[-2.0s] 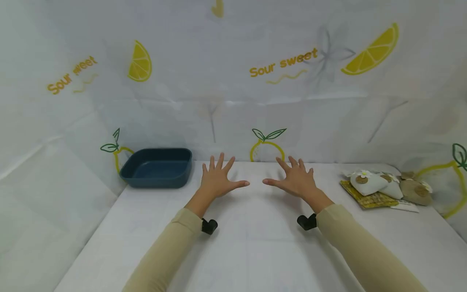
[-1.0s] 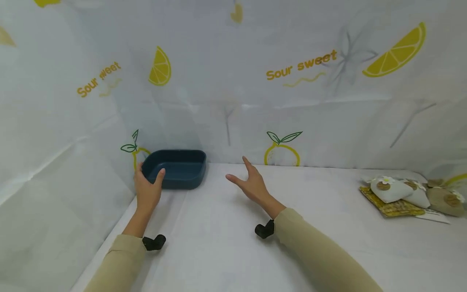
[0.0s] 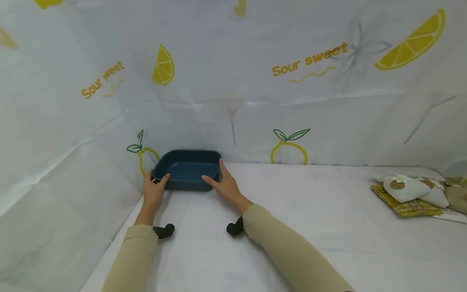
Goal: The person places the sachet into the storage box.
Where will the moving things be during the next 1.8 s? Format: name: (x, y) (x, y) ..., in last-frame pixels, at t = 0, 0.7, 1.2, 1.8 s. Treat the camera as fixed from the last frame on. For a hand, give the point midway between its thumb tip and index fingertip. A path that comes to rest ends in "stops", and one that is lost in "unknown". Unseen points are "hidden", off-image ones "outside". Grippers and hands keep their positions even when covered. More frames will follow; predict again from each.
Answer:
dark blue storage box: (187, 170) (198, 173) (215, 175) (237, 175)
left hand: (162, 172) (177, 172) (194, 174) (216, 175)
right hand: (218, 168) (230, 169) (247, 173) (270, 175)

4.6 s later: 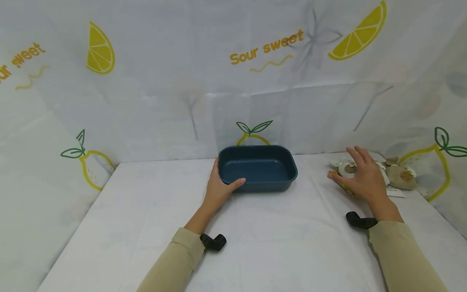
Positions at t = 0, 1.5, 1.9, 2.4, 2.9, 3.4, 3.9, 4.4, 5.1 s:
white drawstring sachet: (352, 170) (353, 173) (357, 167) (341, 157) (301, 152) (274, 151) (269, 161) stops
right hand: (346, 162) (349, 168) (355, 162) (343, 152) (302, 147) (276, 148) (272, 157) stops

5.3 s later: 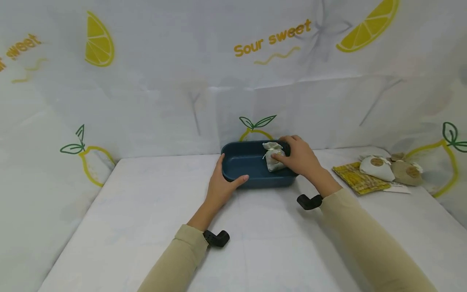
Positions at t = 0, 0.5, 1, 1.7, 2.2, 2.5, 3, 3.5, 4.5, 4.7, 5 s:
white drawstring sachet: (377, 168) (377, 168) (377, 168) (377, 168) (377, 168) (379, 164) (381, 159) (369, 147) (290, 135) (279, 136) (258, 146)
right hand: (283, 148) (325, 144) (359, 140) (371, 151) (370, 161) (371, 163) (377, 154) (366, 145) (287, 136) (277, 137) (258, 147)

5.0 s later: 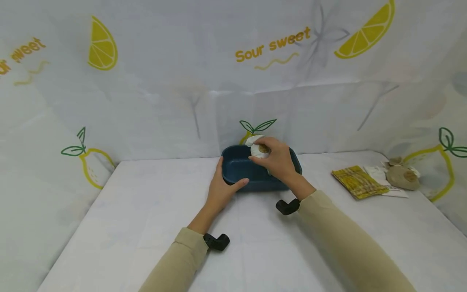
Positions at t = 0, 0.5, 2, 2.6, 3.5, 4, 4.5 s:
white drawstring sachet: (259, 149) (251, 156) (259, 164) stops
right hand: (258, 150) (249, 159) (318, 151) (355, 161) (352, 176) (353, 175) (356, 181)

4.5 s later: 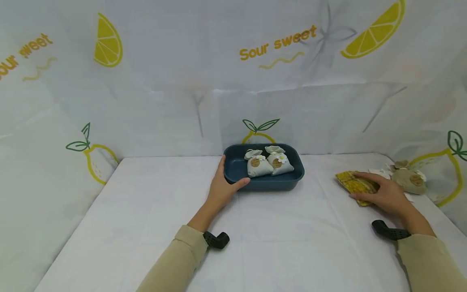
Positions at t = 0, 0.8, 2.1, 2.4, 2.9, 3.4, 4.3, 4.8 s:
yellow plaid sachet: (358, 187) (359, 173) (258, 163) (257, 164) (258, 165) (262, 168) stops
right hand: (360, 184) (360, 168) (263, 160) (263, 165) (263, 165) (298, 159) (388, 155) (412, 166)

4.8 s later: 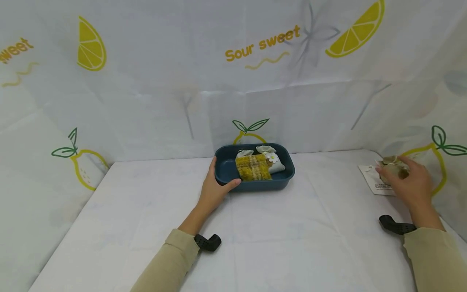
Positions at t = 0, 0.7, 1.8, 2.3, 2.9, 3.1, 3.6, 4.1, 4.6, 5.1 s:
tan burlap sachet: (395, 171) (394, 172) (378, 159) (341, 143) (292, 139) (284, 142) (276, 153) (273, 162) (272, 164) (276, 169)
right hand: (398, 162) (400, 170) (381, 155) (342, 140) (293, 136) (285, 139) (277, 151) (273, 165) (274, 166) (306, 149)

